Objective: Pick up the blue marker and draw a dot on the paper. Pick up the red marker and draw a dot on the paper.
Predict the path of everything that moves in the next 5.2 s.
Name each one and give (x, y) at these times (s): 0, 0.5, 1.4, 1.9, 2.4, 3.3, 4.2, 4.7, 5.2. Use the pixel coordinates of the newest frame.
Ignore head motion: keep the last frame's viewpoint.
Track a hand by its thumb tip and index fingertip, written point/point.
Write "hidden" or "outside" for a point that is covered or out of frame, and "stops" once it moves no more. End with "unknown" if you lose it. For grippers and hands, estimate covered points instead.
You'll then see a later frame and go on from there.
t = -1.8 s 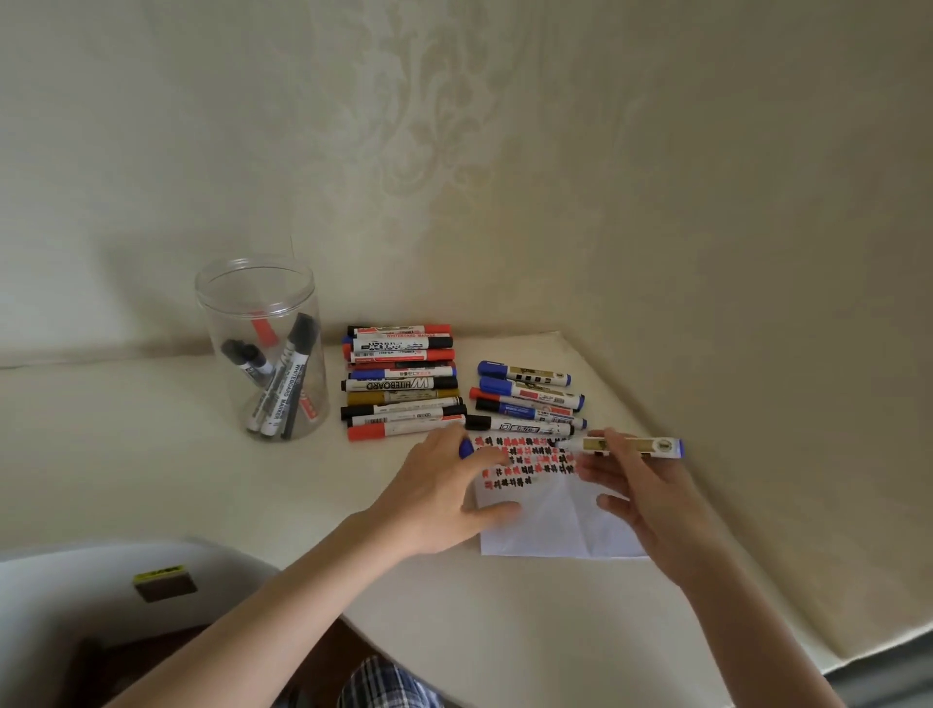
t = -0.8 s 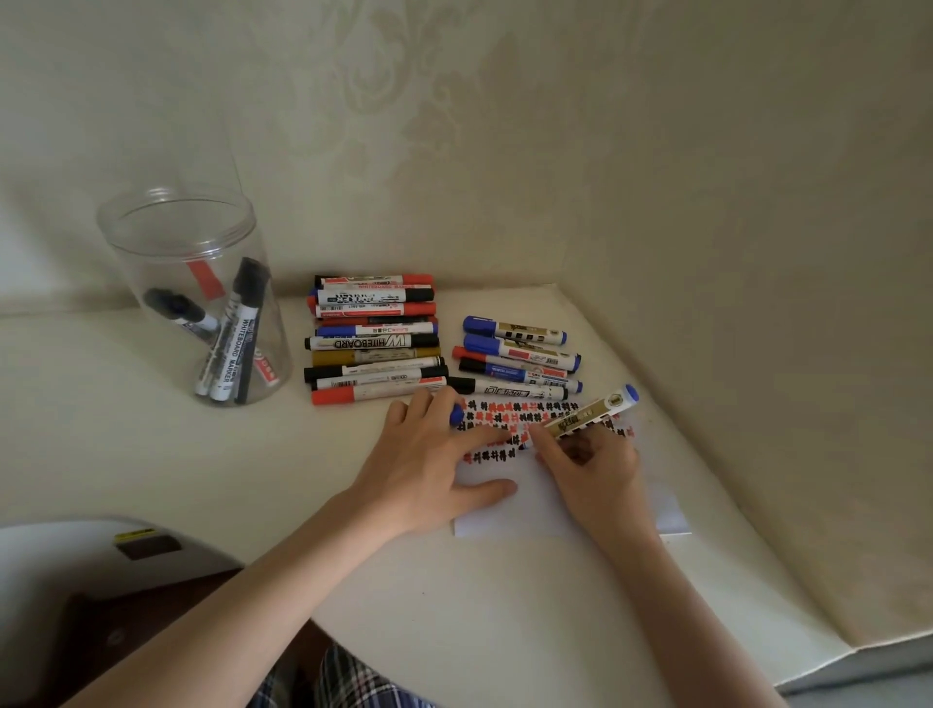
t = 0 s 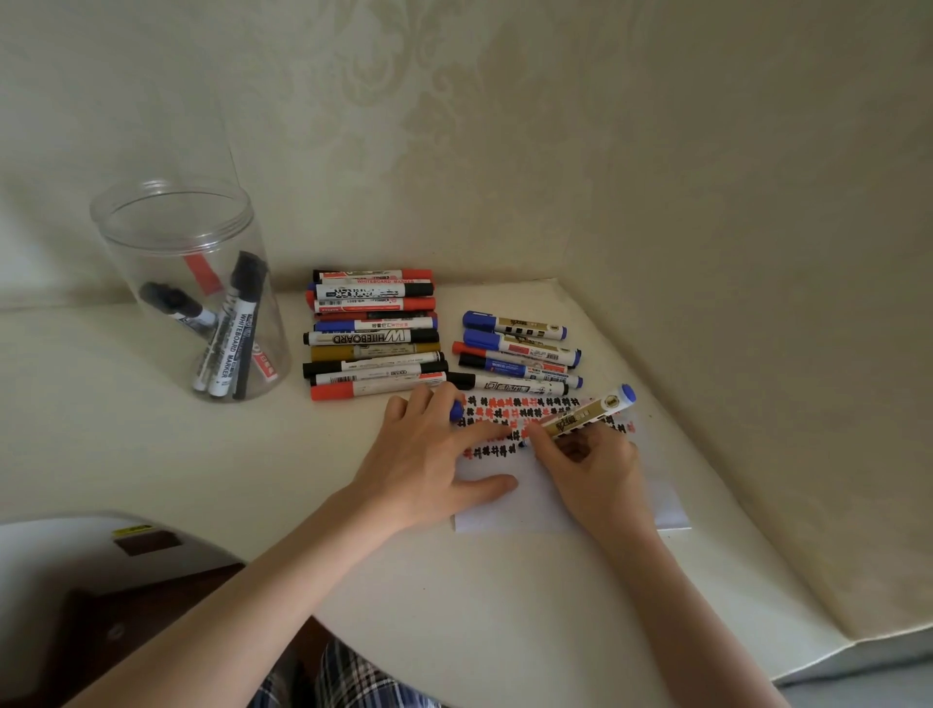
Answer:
blue marker with gold label: (583, 415) (587, 410) (512, 398) (471, 394) (481, 405) (530, 344) (516, 348) stops
blue marker cap: (456, 412) (457, 413) (401, 414) (402, 414) (405, 419) (481, 340) stops
red marker: (378, 387) (378, 387) (378, 387) (378, 387) (378, 387) (391, 386) (523, 419) (547, 430) (616, 402)
red marker cap: (332, 391) (332, 391) (332, 391) (332, 391) (332, 391) (348, 391) hidden hidden (467, 403)
left hand: (515, 476)/(504, 421) (511, 473)/(504, 408) (402, 423)/(409, 401) (402, 423)/(406, 405) (406, 429)/(410, 411) (353, 418)/(350, 387) (479, 435)/(485, 434) (503, 449)/(513, 440) (523, 471)/(518, 419)
right hand: (531, 424)/(543, 438) (538, 421)/(549, 438) (480, 384)/(474, 411) (433, 389)/(432, 412) (436, 398)/(435, 422) (544, 334)/(549, 326) (486, 413)/(480, 455) (513, 427)/(502, 448) (557, 403)/(556, 413)

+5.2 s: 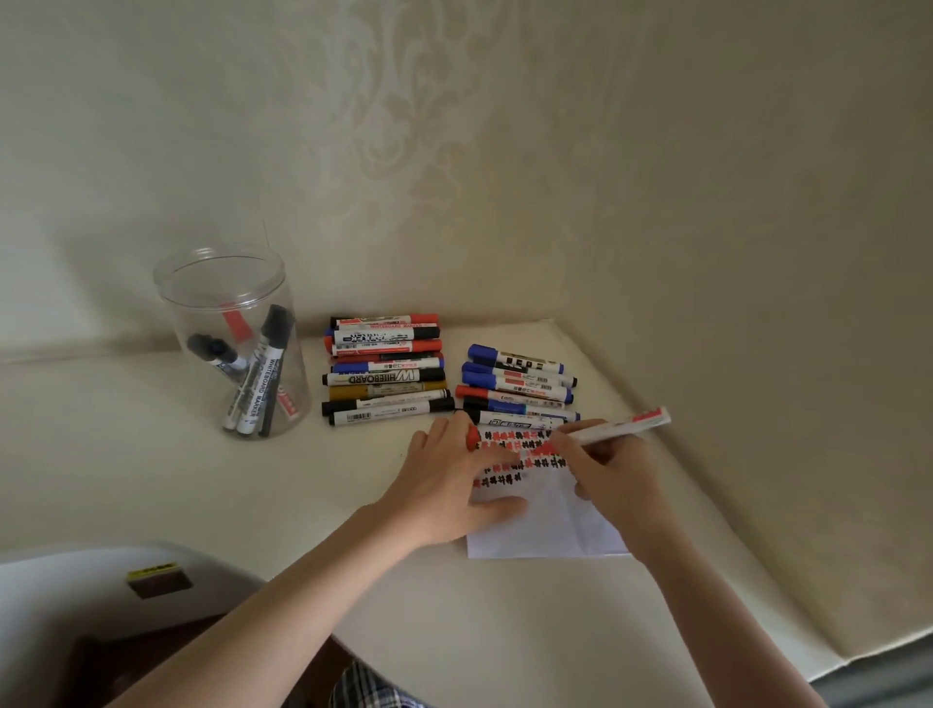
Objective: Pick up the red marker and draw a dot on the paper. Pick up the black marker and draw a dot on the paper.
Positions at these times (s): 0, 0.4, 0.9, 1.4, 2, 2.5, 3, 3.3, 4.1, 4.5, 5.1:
red marker: (608, 431) (594, 444) (588, 443) (588, 445) (589, 444) (563, 426) (495, 436) (481, 437) (441, 459) (538, 376) (517, 374)
red marker cap: (472, 435) (471, 445) (470, 447) (470, 447) (469, 446) (426, 457) (414, 448) (420, 454) (390, 452) (504, 371) (481, 368)
left hand: (525, 498)/(519, 449) (525, 499)/(514, 452) (524, 500)/(511, 452) (523, 501)/(512, 450) (521, 499)/(513, 449) (435, 465)/(451, 443) (425, 452)/(435, 435) (428, 456)/(436, 443) (402, 463)/(410, 441) (376, 431)/(380, 399) (374, 426)/(379, 405)
right hand: (554, 433)/(553, 442) (545, 454)/(549, 464) (542, 456)/(550, 469) (540, 457)/(548, 472) (542, 457)/(550, 467) (524, 412)/(509, 424) (464, 432)/(462, 448) (444, 438)/(446, 456) (450, 464)/(444, 451) (546, 378)/(551, 369) (531, 355)/(527, 345)

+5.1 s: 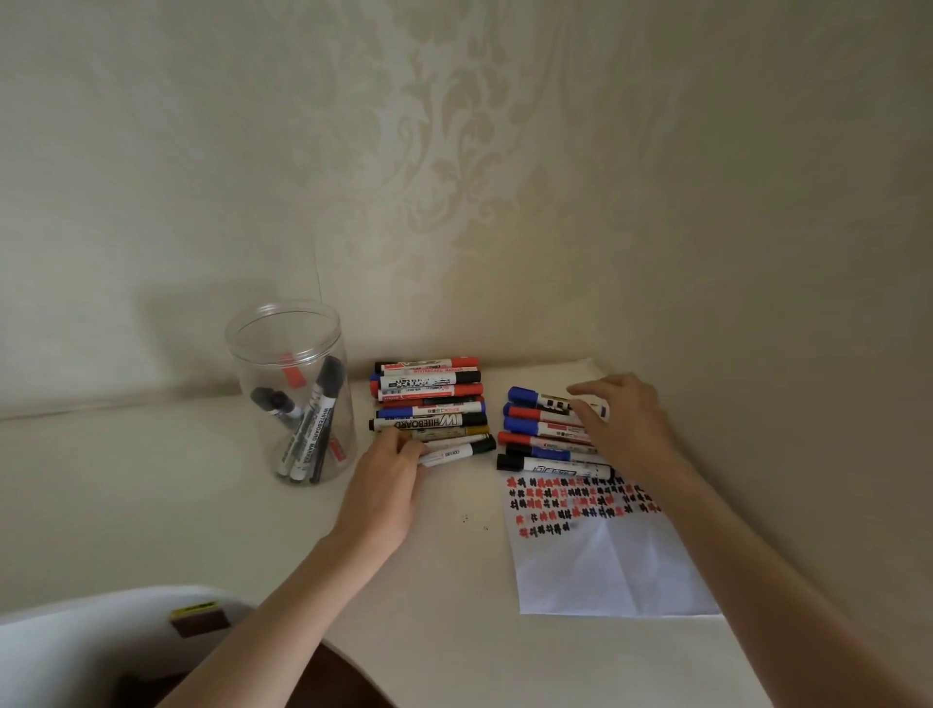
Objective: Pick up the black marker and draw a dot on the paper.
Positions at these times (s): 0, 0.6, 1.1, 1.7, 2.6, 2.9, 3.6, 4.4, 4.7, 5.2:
slim black marker: (445, 454) (542, 487) (556, 474) (559, 480) (674, 486) (657, 471) (640, 483) (637, 484) (639, 484) (659, 475)
black marker cap: (483, 445) (580, 467) (530, 432) (515, 458) (495, 493) (500, 494) (512, 495) (512, 494) (513, 495) (496, 477)
left hand: (419, 471)/(423, 450) (514, 505)/(509, 520) (480, 469)/(486, 439) (513, 504)/(505, 506) (555, 549)/(546, 490) (573, 551)/(563, 497) (572, 552)/(559, 499) (572, 551)/(557, 500) (572, 553)/(558, 500) (504, 487)/(511, 455)
right hand: (574, 400)/(569, 389) (525, 474)/(523, 514) (555, 467)/(535, 497) (519, 475)/(512, 496) (637, 474)/(620, 477) (597, 477)/(595, 494) (585, 500)/(590, 503) (585, 498)/(591, 507) (587, 498)/(593, 509) (604, 478)/(603, 491)

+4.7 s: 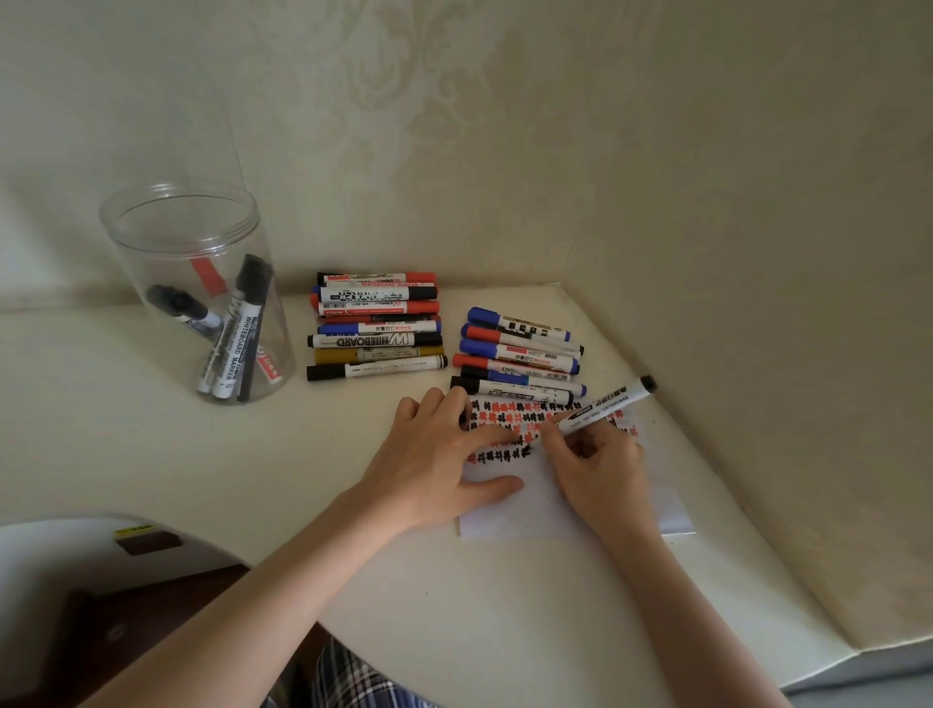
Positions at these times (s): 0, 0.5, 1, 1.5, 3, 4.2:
slim black marker: (598, 410) (619, 401) (520, 401) (468, 407) (232, 298) (168, 318)
black marker cap: (465, 419) (448, 401) (394, 421) (391, 420) (196, 237) (143, 273)
left hand: (522, 477)/(513, 426) (455, 411)/(464, 377) (397, 436)/(407, 408) (389, 433)/(397, 412) (204, 274)/(134, 214) (340, 390)/(354, 348)
right hand: (542, 423)/(548, 434) (562, 403)/(560, 416) (481, 390)/(463, 412) (444, 395)/(434, 417) (243, 364)/(264, 347) (408, 380)/(396, 347)

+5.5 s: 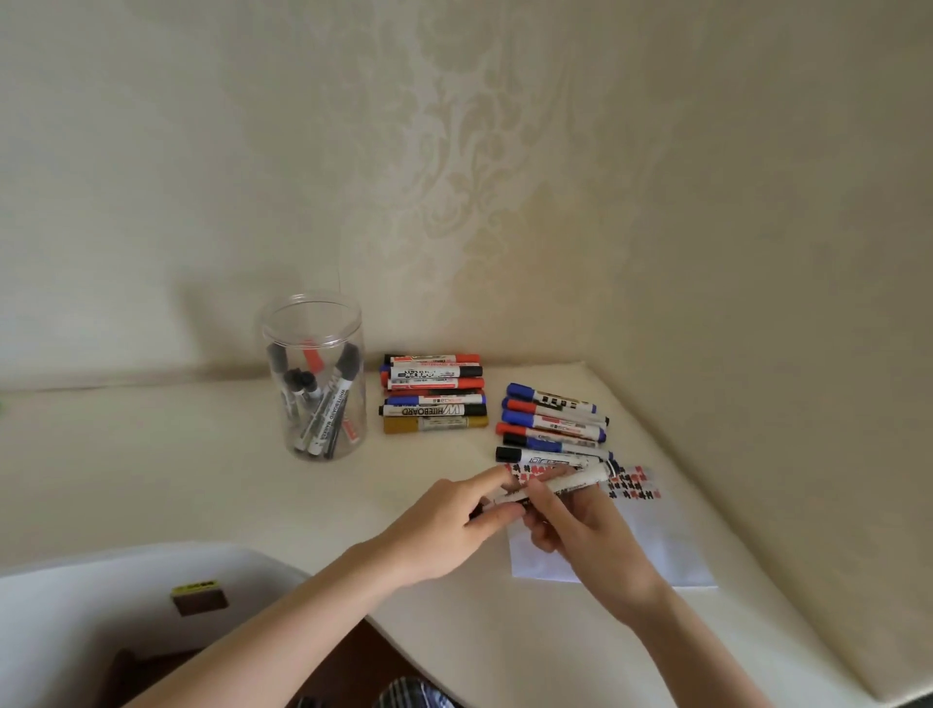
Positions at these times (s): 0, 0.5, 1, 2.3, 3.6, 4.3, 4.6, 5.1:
black marker with white barrel: (554, 485) (658, 478) (641, 478) (633, 470) (588, 462) (540, 461) (537, 463) (509, 487)
black marker cap: hidden (510, 479) (516, 484) (516, 484) (479, 477) (475, 476) (473, 477) (456, 478)
left hand: (527, 500)/(535, 497) (551, 519)/(548, 486) (557, 522)/(551, 495) (556, 522)/(552, 492) (484, 486)/(486, 448) (481, 482)/(489, 468) (482, 484)/(487, 470) (462, 488)/(466, 467)
right hand: (531, 479)/(516, 503) (602, 475)/(601, 482) (586, 481)/(593, 486) (586, 486)/(591, 492) (543, 454)/(533, 462) (506, 458)/(505, 479) (501, 459)/(502, 475) (539, 492)/(537, 486)

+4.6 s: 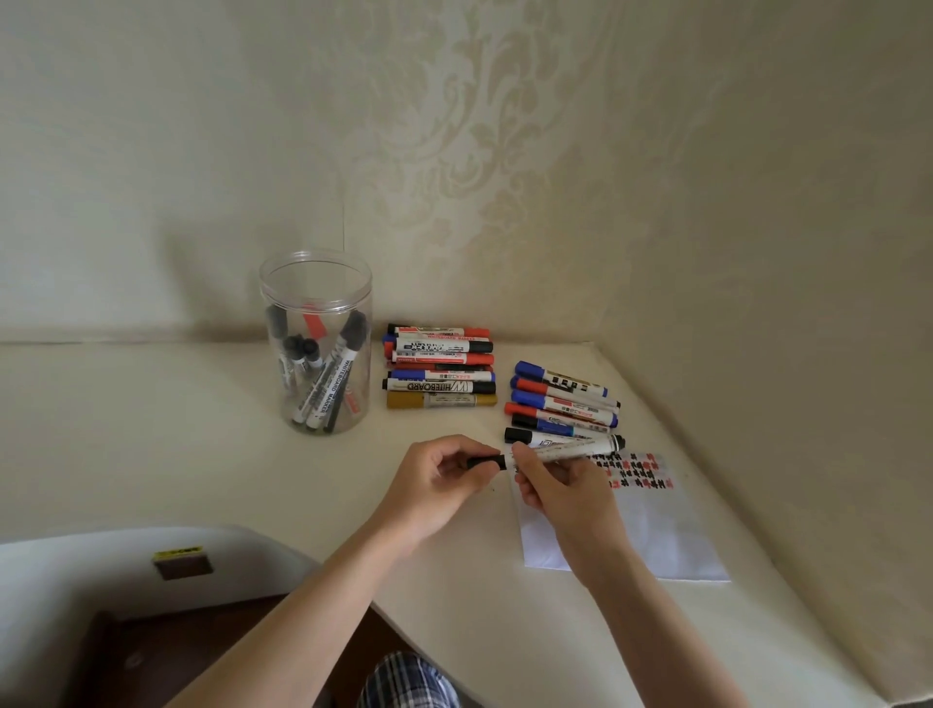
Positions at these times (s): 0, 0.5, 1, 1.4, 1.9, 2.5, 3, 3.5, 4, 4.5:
black marker with white barrel: (561, 451) (529, 475) (570, 418) (565, 417) (571, 418) (594, 426) stops
black marker cap: (487, 461) (468, 461) (535, 411) stops
black whiteboard marker: (439, 385) (439, 385) (439, 385) (451, 386) (454, 398) (532, 403) (579, 443) (605, 465) (637, 476) (667, 440)
black whiteboard marker cap: (484, 387) (484, 387) (484, 387) (485, 387) (484, 393) (571, 395) (555, 416) (548, 432) (542, 447) (536, 461)
gold paint marker: (442, 400) (442, 400) (442, 400) (442, 400) (460, 412) (452, 420) stops
left hand: (495, 468)/(502, 454) (474, 472)/(480, 450) (420, 431)/(431, 402) (410, 422)/(424, 392) (440, 411)/(431, 385) (517, 415)/(514, 409) (541, 458)/(545, 399) (555, 477)/(557, 469) (587, 488)/(590, 474) (585, 515)/(580, 477)
right hand: (518, 443)/(517, 460) (557, 481)/(556, 474) (587, 422)/(586, 416) (577, 424)/(576, 407) (576, 443)/(577, 430) (559, 438)/(546, 443) (579, 442)/(569, 476) (567, 453)/(551, 484) (605, 464)/(596, 496) (613, 450)/(615, 465)

